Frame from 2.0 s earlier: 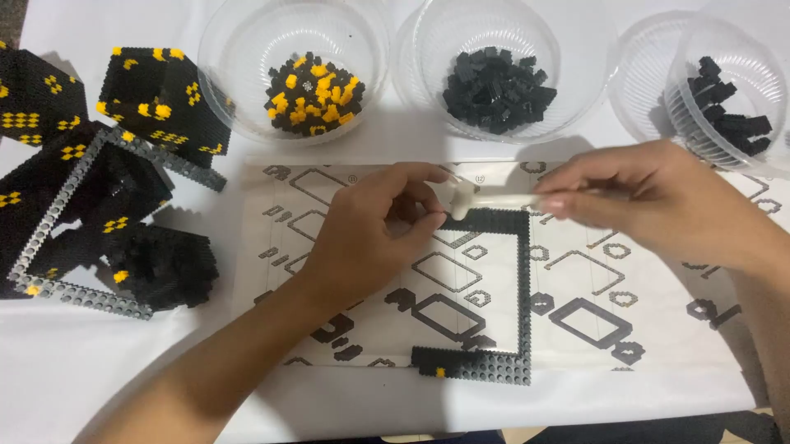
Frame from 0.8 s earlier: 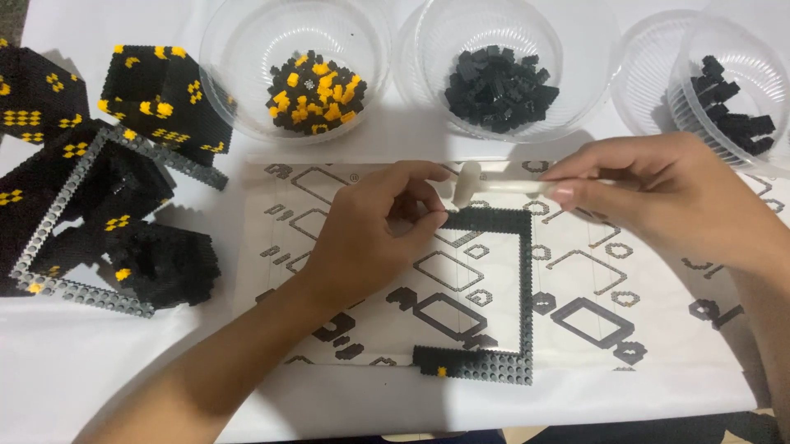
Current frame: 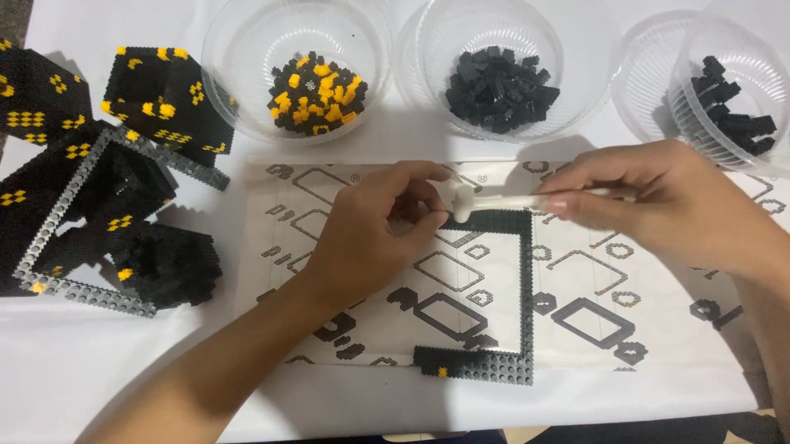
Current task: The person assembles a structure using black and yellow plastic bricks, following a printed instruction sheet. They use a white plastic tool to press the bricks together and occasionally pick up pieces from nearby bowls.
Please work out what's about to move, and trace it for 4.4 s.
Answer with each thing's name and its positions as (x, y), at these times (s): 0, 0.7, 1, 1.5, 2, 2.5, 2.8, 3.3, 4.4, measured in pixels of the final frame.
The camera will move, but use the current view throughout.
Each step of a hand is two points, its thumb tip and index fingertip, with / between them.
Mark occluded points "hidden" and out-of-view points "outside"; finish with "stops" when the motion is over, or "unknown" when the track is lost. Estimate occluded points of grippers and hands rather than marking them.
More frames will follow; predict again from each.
left hand: (440, 214)/(448, 179) (441, 215)/(449, 179) (439, 216)/(449, 180) (440, 215)/(448, 180) (439, 216)/(446, 180) (441, 215)/(448, 179) (443, 237)/(450, 181) stops
right hand: (558, 210)/(534, 198) (551, 209)/(530, 203) (556, 209)/(531, 202) (549, 214)/(529, 215) (558, 211)/(532, 202) (564, 202)/(535, 197) (555, 203)/(531, 202) (554, 209)/(528, 204) (567, 204)/(535, 207)

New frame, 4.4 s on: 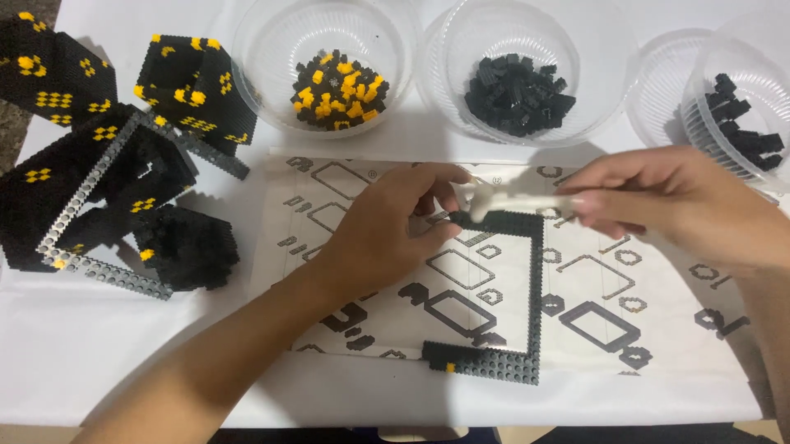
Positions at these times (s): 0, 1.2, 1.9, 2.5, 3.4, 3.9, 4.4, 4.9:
small white plastic hammer: (513, 202) (516, 194) (516, 193) (518, 197) (508, 205) (517, 208) (508, 224) (511, 208)
right hand: (581, 207)/(549, 209) (581, 191)/(563, 221) (583, 199)/(552, 206) (581, 212)/(550, 210) (578, 215)/(549, 219) (592, 215)/(551, 205) (575, 222)/(540, 231) (571, 221)/(538, 227)

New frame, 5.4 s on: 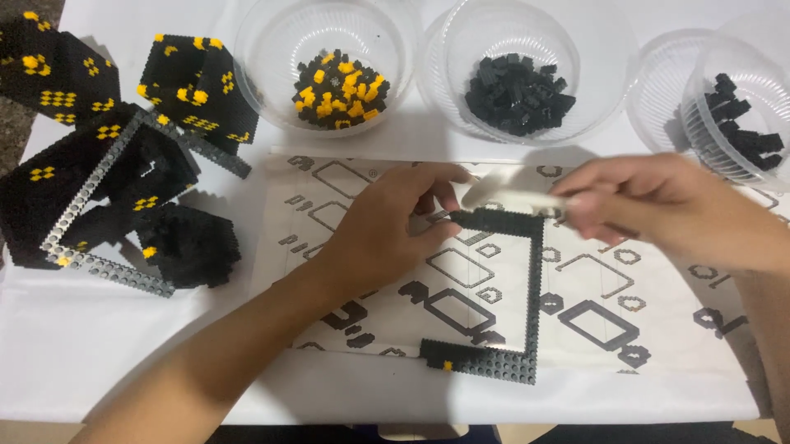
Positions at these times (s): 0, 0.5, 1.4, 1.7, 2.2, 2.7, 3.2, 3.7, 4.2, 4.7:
small white plastic hammer: (516, 197) (520, 193) (532, 180) (524, 196) (525, 191) (506, 215) (521, 206) (537, 174) (482, 173) (518, 172)
black C-shaped brick frame: (535, 297) (535, 297) (536, 300) (534, 299) (534, 300) (534, 301) (532, 302) (534, 300) (514, 281) (509, 309)
left hand: (453, 228)/(468, 183) (454, 230)/(470, 181) (453, 229)/(469, 182) (453, 229)/(468, 185) (452, 229)/(468, 185) (454, 228)/(467, 184) (451, 229)/(467, 185) (454, 227)/(469, 185) (446, 199)/(450, 140) (462, 222)/(468, 169)
right hand: (582, 215)/(547, 208) (587, 202)/(548, 207) (588, 204)/(551, 206) (590, 212)/(551, 213) (595, 207)/(550, 205) (567, 221)/(550, 251) (589, 229)/(551, 230) (598, 198)/(558, 207) (564, 213)/(540, 201) (575, 184)/(558, 178)

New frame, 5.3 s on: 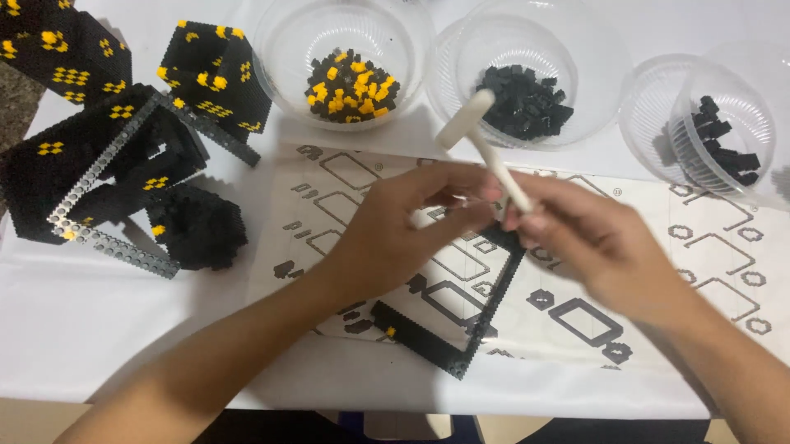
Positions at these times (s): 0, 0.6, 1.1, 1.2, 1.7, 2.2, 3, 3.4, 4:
small white plastic hammer: (486, 150) (443, 114) (450, 185) (460, 185) (478, 198) (486, 200) (469, 195) (467, 187) (456, 207)
black C-shaped brick frame: (496, 296) (524, 292) (553, 277) stops
left hand: (486, 213)/(496, 190) (425, 154)/(451, 157) (418, 197)/(444, 175) (428, 200)/(463, 162) (410, 210)/(476, 187) (423, 208)/(484, 188) (435, 207)/(458, 182) (432, 203)/(458, 178) (412, 218)/(437, 198)
right hand: (528, 229)/(495, 196) (494, 233)/(477, 186) (502, 217)/(491, 182) (501, 219)/(491, 174) (502, 221)/(492, 180) stops

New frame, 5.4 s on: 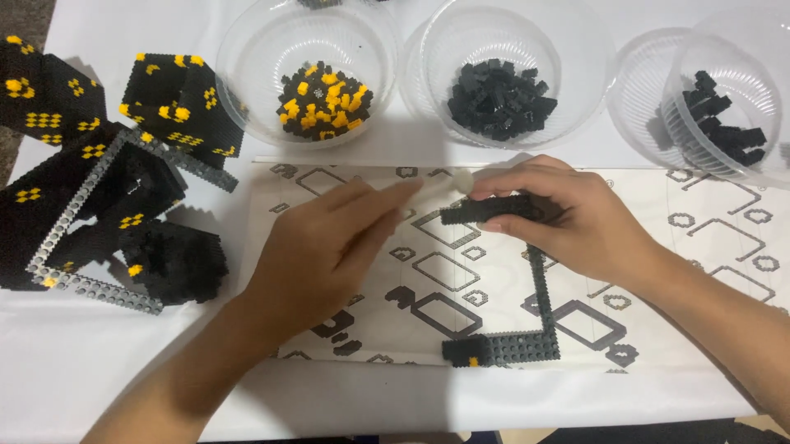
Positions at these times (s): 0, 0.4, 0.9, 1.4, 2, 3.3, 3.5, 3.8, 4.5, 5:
small white plastic hammer: (434, 189) (441, 218) (438, 212) (439, 210) (460, 217) (452, 201) (450, 205) (452, 200) (436, 202) (425, 197)
left hand: (393, 217)/(417, 180) (390, 237)/(422, 207) (397, 239)/(421, 201) (398, 240)/(420, 203) (422, 244)/(442, 209) (405, 229)/(434, 190) (395, 235)/(438, 198) (401, 228)/(433, 190) (404, 222)/(426, 192) (395, 218)/(411, 196)

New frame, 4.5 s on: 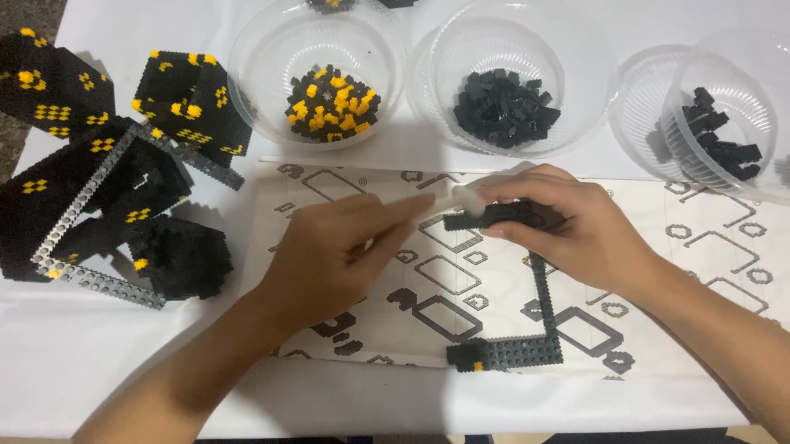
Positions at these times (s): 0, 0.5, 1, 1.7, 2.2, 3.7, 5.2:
black C-shaped brick frame: (542, 291) (542, 291) (542, 291) (542, 291) (544, 292) (543, 291) (488, 262)
left hand: (408, 225)/(431, 197) (400, 221)/(416, 200) (403, 226)/(419, 206) (400, 235)/(415, 209) (403, 243)/(415, 205) (402, 238)/(414, 197) (506, 223)/(510, 195)
right hand: (492, 237)/(476, 193) (492, 234)/(475, 198) (491, 236)/(477, 199) (492, 235)/(475, 196) (491, 236)/(474, 199) (491, 235)/(476, 199) (499, 255)/(504, 168)

